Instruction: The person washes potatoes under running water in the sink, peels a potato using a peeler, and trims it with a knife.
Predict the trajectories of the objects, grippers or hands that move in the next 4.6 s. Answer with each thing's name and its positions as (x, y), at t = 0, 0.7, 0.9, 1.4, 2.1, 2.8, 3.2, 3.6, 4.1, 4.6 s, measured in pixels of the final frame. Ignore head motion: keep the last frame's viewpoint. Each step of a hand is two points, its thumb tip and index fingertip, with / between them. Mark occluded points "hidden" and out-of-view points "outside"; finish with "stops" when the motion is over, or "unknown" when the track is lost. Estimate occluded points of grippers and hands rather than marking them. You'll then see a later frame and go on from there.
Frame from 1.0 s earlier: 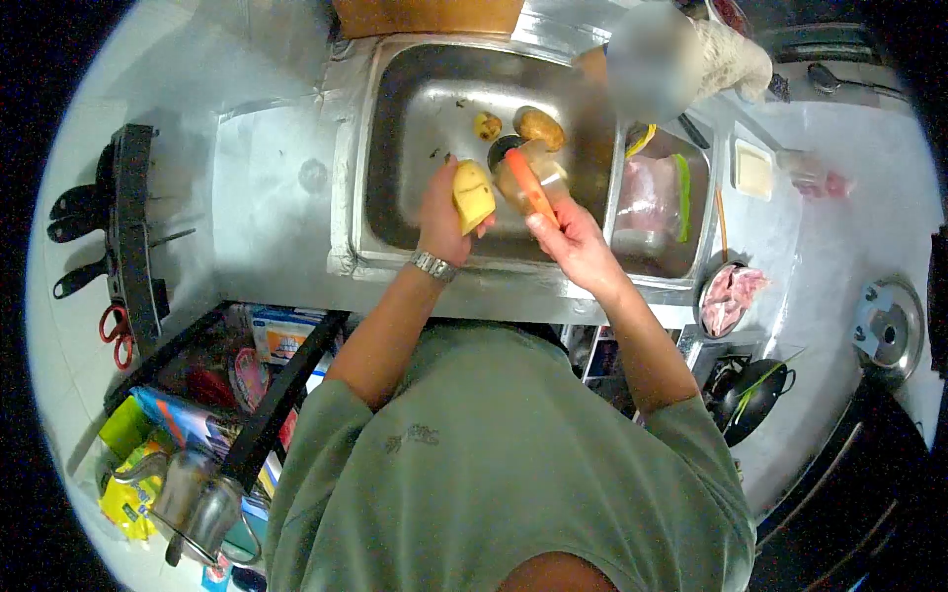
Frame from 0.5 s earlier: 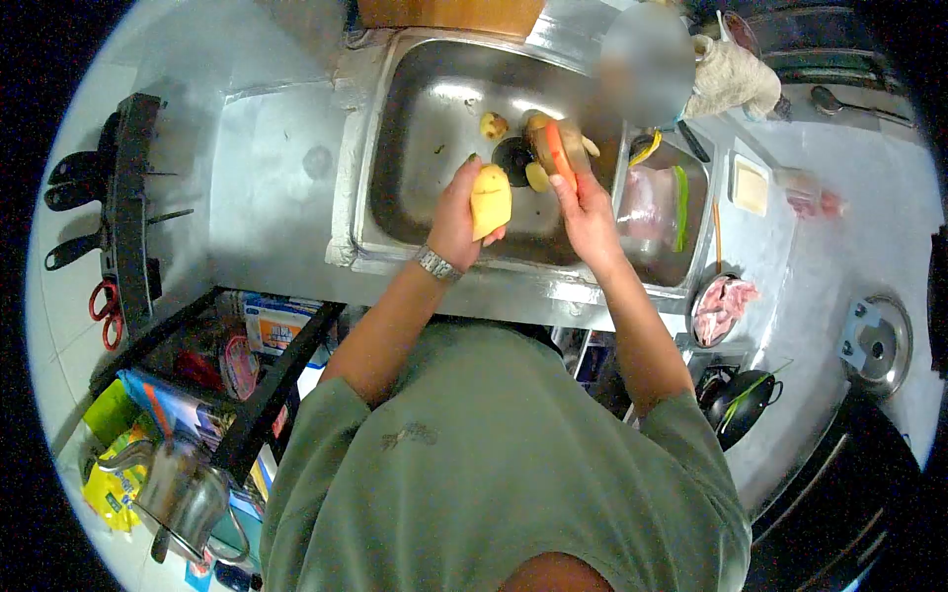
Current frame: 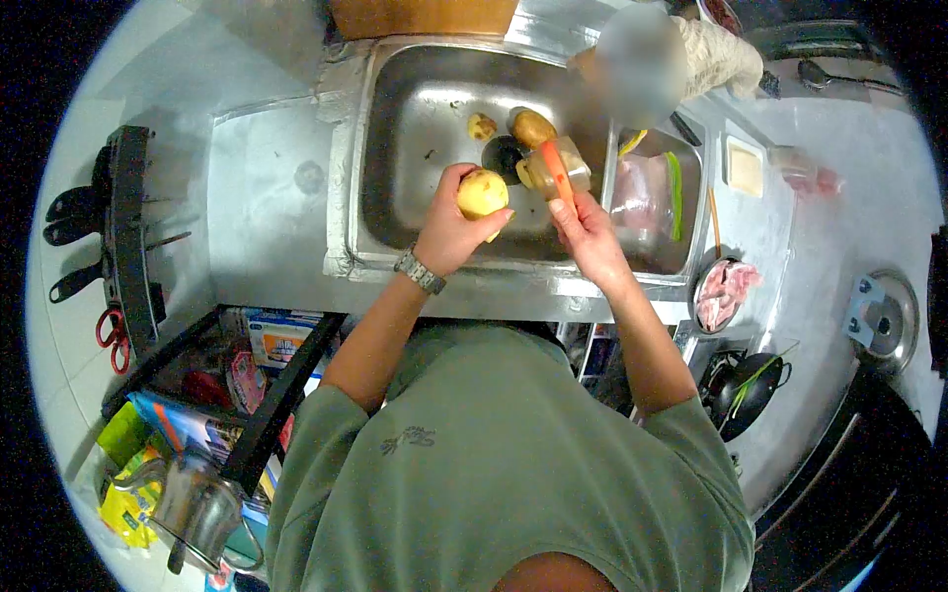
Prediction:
peeled yellow potato with a cut end: (481, 194) (490, 201) (489, 208) (464, 190) (458, 203) (473, 201) (479, 206) (485, 209) (486, 204) (477, 212)
orange peeler with clear peel container: (557, 170) (527, 176) (539, 166) (565, 164) (562, 175) (621, 163) (602, 166) (531, 183) (540, 187) (559, 186)
left hand: (508, 211)/(480, 174) (509, 217)/(485, 174) (514, 229)/(491, 182) (463, 185)/(474, 159) (441, 180)/(460, 174) (491, 215)/(482, 178) (501, 226)/(477, 182) (507, 229)/(479, 181) (507, 230)/(492, 191) (462, 195)/(467, 170)
right hand: (552, 203)/(550, 194) (532, 206)/(541, 200) (542, 188)/(550, 182) (566, 194)/(559, 187) (546, 200)/(598, 145) (612, 175)/(626, 136) (609, 170)/(612, 127) (520, 189)/(547, 155) (537, 192)/(551, 155) (560, 181)/(572, 149)

